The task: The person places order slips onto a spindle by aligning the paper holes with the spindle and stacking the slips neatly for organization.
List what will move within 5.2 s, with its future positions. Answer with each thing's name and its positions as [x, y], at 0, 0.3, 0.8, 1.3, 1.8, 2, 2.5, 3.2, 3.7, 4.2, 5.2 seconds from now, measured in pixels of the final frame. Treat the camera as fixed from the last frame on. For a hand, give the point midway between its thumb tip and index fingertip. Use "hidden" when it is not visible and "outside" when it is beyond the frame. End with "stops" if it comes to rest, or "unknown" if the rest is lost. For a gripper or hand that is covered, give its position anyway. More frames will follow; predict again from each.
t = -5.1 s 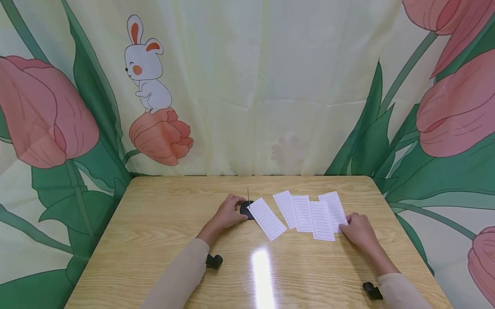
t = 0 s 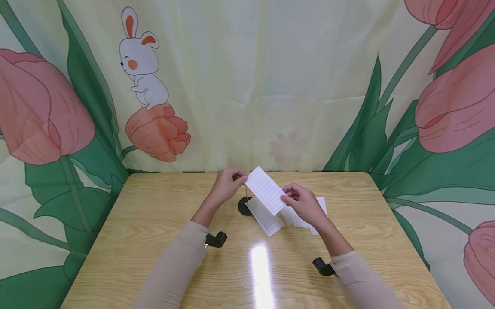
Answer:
white printed order slip: [267, 191] [267, 191] [267, 192] [266, 193] [266, 196] [266, 198] [264, 204] [263, 210] [264, 212] stops
left hand: [249, 179] [249, 180] [249, 181] [249, 182] [249, 185] [249, 186] [249, 191] [249, 198] stops
right hand: [284, 196] [284, 197] [284, 199] [283, 200] [283, 203] [282, 205] [281, 211] [281, 218] [281, 219] [280, 221] [280, 223]

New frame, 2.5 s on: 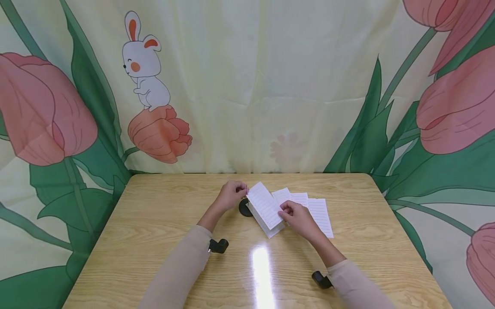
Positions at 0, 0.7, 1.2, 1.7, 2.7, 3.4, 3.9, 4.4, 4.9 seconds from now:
white printed order slip: [265, 205] [264, 211] [265, 214] stops
left hand: [250, 192] [250, 199] [251, 201] [251, 202] [250, 201] [248, 203] [250, 204] stops
right hand: [282, 213] [282, 219] [282, 221] [281, 222] [281, 225] [299, 218] [321, 215] [330, 224] [331, 227]

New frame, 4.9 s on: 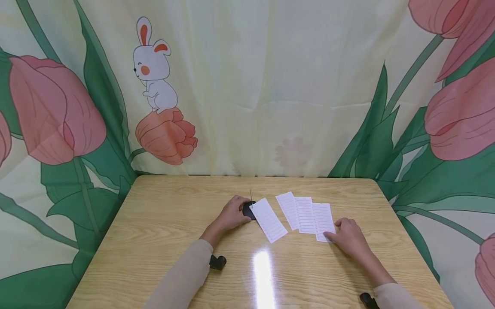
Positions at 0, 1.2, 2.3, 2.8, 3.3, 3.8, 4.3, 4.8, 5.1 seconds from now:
white printed order slip: [324, 221] [327, 222] [328, 221] [331, 219] [332, 213] [332, 204] [325, 194] [315, 185] [308, 178]
left hand: [253, 211] [253, 211] [254, 211] [254, 210] [254, 211] [253, 209] [248, 201] [247, 185] [253, 179]
right hand: [335, 232] [338, 230] [341, 230] [344, 229] [347, 222] [347, 213] [341, 203] [332, 193] [325, 185]

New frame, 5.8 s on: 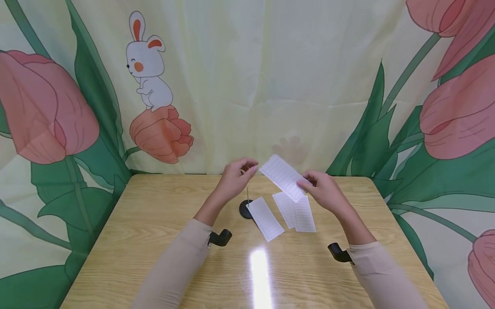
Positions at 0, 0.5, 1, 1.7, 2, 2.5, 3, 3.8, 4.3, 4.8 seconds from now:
white printed order slip: [284, 179] [276, 182] [269, 189] [268, 194] [268, 194] [268, 195] [268, 196] stops
left hand: [260, 167] [257, 170] [252, 176] [250, 182] [250, 183] [250, 185] stops
right hand: [301, 184] [291, 190] [283, 198] [281, 200] [281, 200] [282, 201] [281, 202] stops

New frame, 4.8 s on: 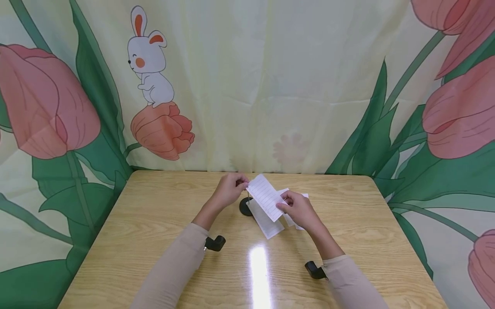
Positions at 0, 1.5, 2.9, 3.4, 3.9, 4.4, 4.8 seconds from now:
white printed order slip: [267, 197] [264, 212] [264, 218] stops
white printed order slip: [303, 197] [303, 197] [303, 197] [303, 197] [303, 197] [303, 197] [302, 212]
left hand: [251, 185] [251, 199] [251, 203] [250, 202] [249, 202] [250, 206] [250, 207]
right hand: [281, 204] [279, 216] [276, 225] [291, 217] [309, 216] [314, 220] [314, 221]

